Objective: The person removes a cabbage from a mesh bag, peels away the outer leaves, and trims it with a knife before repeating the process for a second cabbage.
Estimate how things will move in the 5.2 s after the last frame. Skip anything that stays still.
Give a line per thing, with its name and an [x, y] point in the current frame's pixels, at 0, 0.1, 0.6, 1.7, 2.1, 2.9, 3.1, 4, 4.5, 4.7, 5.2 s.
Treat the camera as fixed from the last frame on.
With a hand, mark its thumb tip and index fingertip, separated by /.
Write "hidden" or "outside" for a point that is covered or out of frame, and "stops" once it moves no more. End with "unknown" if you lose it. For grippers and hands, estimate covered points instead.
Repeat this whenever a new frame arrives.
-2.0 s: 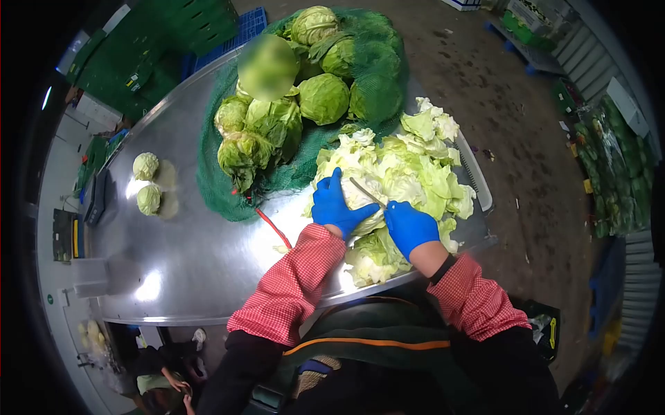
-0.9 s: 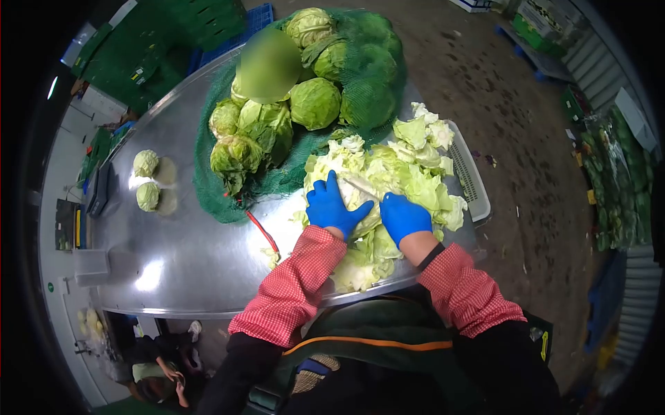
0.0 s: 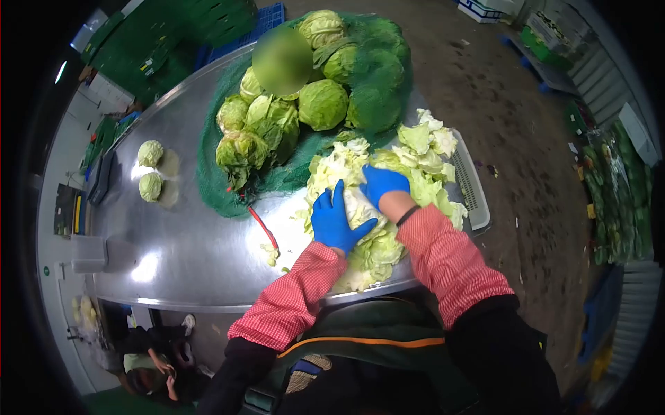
knife with a metal blade: hidden hidden hidden [347, 194] hidden hidden hidden [277, 196] [311, 214] [319, 219] [257, 148]
pale green cabbage: [353, 211] [354, 212] [338, 220] [316, 217] [318, 217] [329, 224] [326, 226] [307, 250] [224, 227] [186, 219] [151, 198]
pile of loose cabbage leaves: [403, 182] [403, 182] [403, 182] [403, 182] [403, 182] [403, 182] [403, 182] [403, 182] [382, 196] [394, 188] [405, 170]
left hand: [374, 222]/[339, 182] [373, 224]/[336, 186] [353, 241]/[312, 209] [304, 211]/[290, 210] [310, 209]/[291, 195] [309, 212]/[300, 215] [302, 221]/[303, 217] [251, 245]/[275, 233] [182, 237]/[196, 219] [169, 231]/[186, 230] [223, 145]/[233, 146]
right hand: [363, 185]/[367, 171] [363, 184]/[367, 169] [347, 222]/[358, 179] [331, 216]/[350, 176] [355, 214]/[359, 182] [348, 227]/[347, 194] [355, 211]/[350, 192] [280, 223]/[281, 219] [280, 246]/[280, 216] [330, 229]/[319, 207] [259, 159]/[264, 147]

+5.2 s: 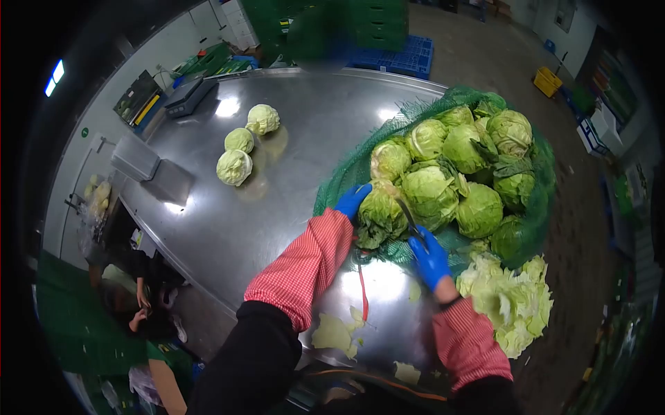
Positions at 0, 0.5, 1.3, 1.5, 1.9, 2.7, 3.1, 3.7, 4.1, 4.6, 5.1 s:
knife with a metal blade: [412, 224] [432, 293] hidden hidden hidden [414, 292] hidden hidden hidden [454, 331] [436, 338]
green cabbage: [380, 213] [407, 301] [427, 309] [430, 319] [400, 317] [404, 327] [391, 318] [394, 320] [412, 325] [406, 327] [419, 329]
left hand: [366, 184]/[370, 187] [403, 310]/[394, 266] [426, 328]/[414, 282] [429, 335]/[423, 288] [400, 315]/[383, 285] [400, 338]/[396, 295] [389, 325]/[369, 292] [384, 312]/[363, 297] [404, 339]/[410, 296] [402, 324]/[392, 293] [426, 332]/[413, 298]
right hand: [411, 240]/[417, 226] [432, 302]/[416, 302] [437, 328]/[442, 324] [436, 332]/[442, 327] [425, 343]/[431, 342] [421, 314]/[425, 301] [426, 315]/[445, 297] [415, 332]/[433, 310] [423, 329]/[442, 307] [445, 343]/[451, 332] [438, 359]/[441, 351]

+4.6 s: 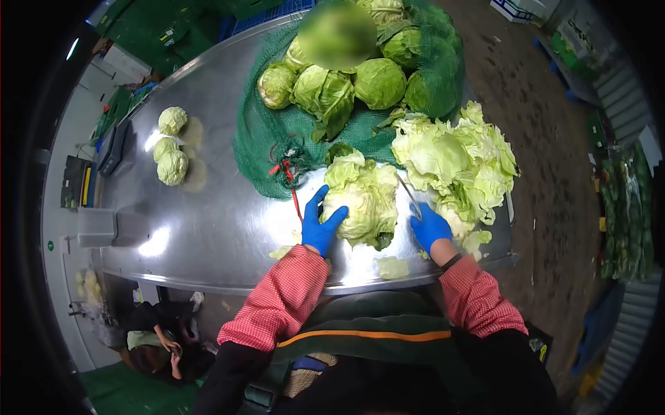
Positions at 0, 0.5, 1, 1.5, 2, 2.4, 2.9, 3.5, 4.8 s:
knife with a metal blade: [412, 201] [387, 210] [395, 197] [403, 186] [399, 186] [396, 187] [395, 178] [392, 168] hidden
green cabbage: [350, 213] [364, 208] [369, 205] [351, 213] [359, 209] [367, 213] [382, 197] [382, 209] [377, 201]
left hand: [346, 212]/[324, 189] [375, 209]/[345, 183] [379, 210]/[351, 182] [349, 219]/[328, 193] [351, 211]/[341, 188] [367, 241]/[340, 215] [393, 204]/[358, 171] [387, 231]/[363, 179] [389, 225]/[379, 175]
right hand: [410, 217]/[411, 205] [402, 232]/[402, 222] [393, 195]/[404, 184] [383, 200]/[403, 186] [396, 214]/[411, 181] [384, 201]/[399, 196] [419, 213]/[420, 210] [395, 186]/[401, 177] [403, 221]/[415, 209]

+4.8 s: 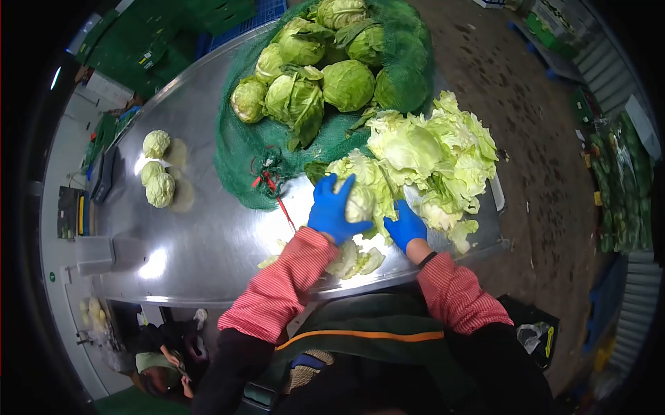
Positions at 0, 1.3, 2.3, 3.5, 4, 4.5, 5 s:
knife with a metal blade: hidden [345, 180] hidden hidden [330, 177] [366, 156] [354, 169]
green cabbage: [353, 202] [328, 208] [345, 192] [339, 216] [330, 212] [300, 217] [303, 214]
left hand: [368, 225]/[352, 177] [325, 237]/[297, 187] [357, 204]/[326, 175] [343, 241]/[326, 196] [345, 224]/[305, 193] [271, 219]/[293, 199] [270, 218]/[288, 194]
right hand: [384, 220]/[396, 206] [351, 183]/[345, 198] [366, 190]/[380, 182] [366, 201]/[373, 164] [335, 190]/[342, 184] [363, 176]/[374, 162] [346, 201]/[359, 174]

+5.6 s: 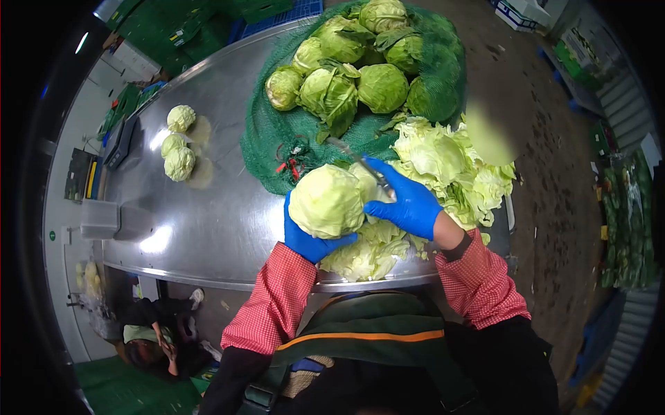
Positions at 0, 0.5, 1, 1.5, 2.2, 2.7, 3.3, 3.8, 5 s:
knife with a metal blade: [372, 172] [393, 172] [379, 170] [367, 168] [384, 188] [385, 181] [385, 172] [390, 158] [358, 176]
green cabbage: [327, 202] [332, 201] [342, 204] [338, 204] [365, 181] [364, 192] [352, 198] [340, 193] [314, 210]
left hand: [345, 230]/[330, 182] [300, 187]/[336, 178] [314, 199]/[331, 189] [305, 196]/[321, 182] [377, 196]/[346, 165] [374, 209]/[346, 173] [359, 215]/[334, 183] [301, 191]/[333, 184] [282, 198]/[311, 197]
right hand: [364, 208]/[371, 163] [386, 219]/[391, 171] [358, 225]/[349, 209] [368, 189]/[363, 189] [398, 202]/[399, 199] [383, 183]/[393, 175] [373, 189]/[381, 185] [383, 182]/[380, 177] [347, 206]/[357, 188]

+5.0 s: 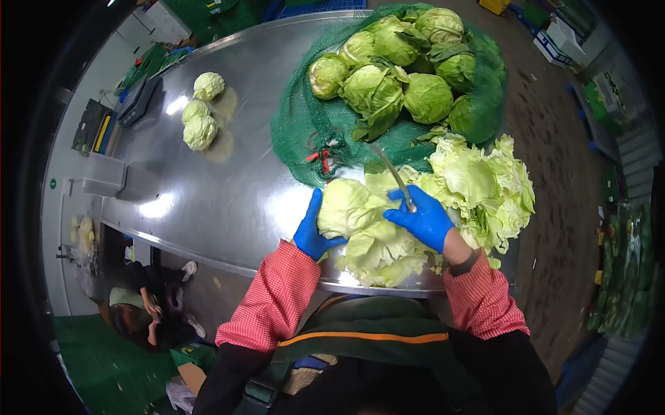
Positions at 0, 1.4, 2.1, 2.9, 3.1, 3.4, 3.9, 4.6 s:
knife with a metal blade: [401, 185] hidden [411, 169] [418, 177] [411, 185] [422, 173] [401, 182] [387, 160]
green cabbage: [345, 209] [385, 195] [382, 208] [385, 193] [384, 201] [374, 201] [359, 204] [321, 192]
left hand: [316, 191]/[343, 195] [390, 211]/[367, 173] [386, 225]/[366, 185] [353, 176]/[379, 175] [360, 184]/[377, 182] [340, 178]/[386, 187] [320, 187]/[362, 185] [287, 186]/[322, 182]
right hand: [386, 213]/[396, 196] [403, 182]/[415, 171] [406, 187]/[413, 184] [397, 205]/[415, 169] [397, 215]/[409, 184] [407, 208]/[414, 177] [388, 207]/[394, 197] [368, 189]/[377, 174]

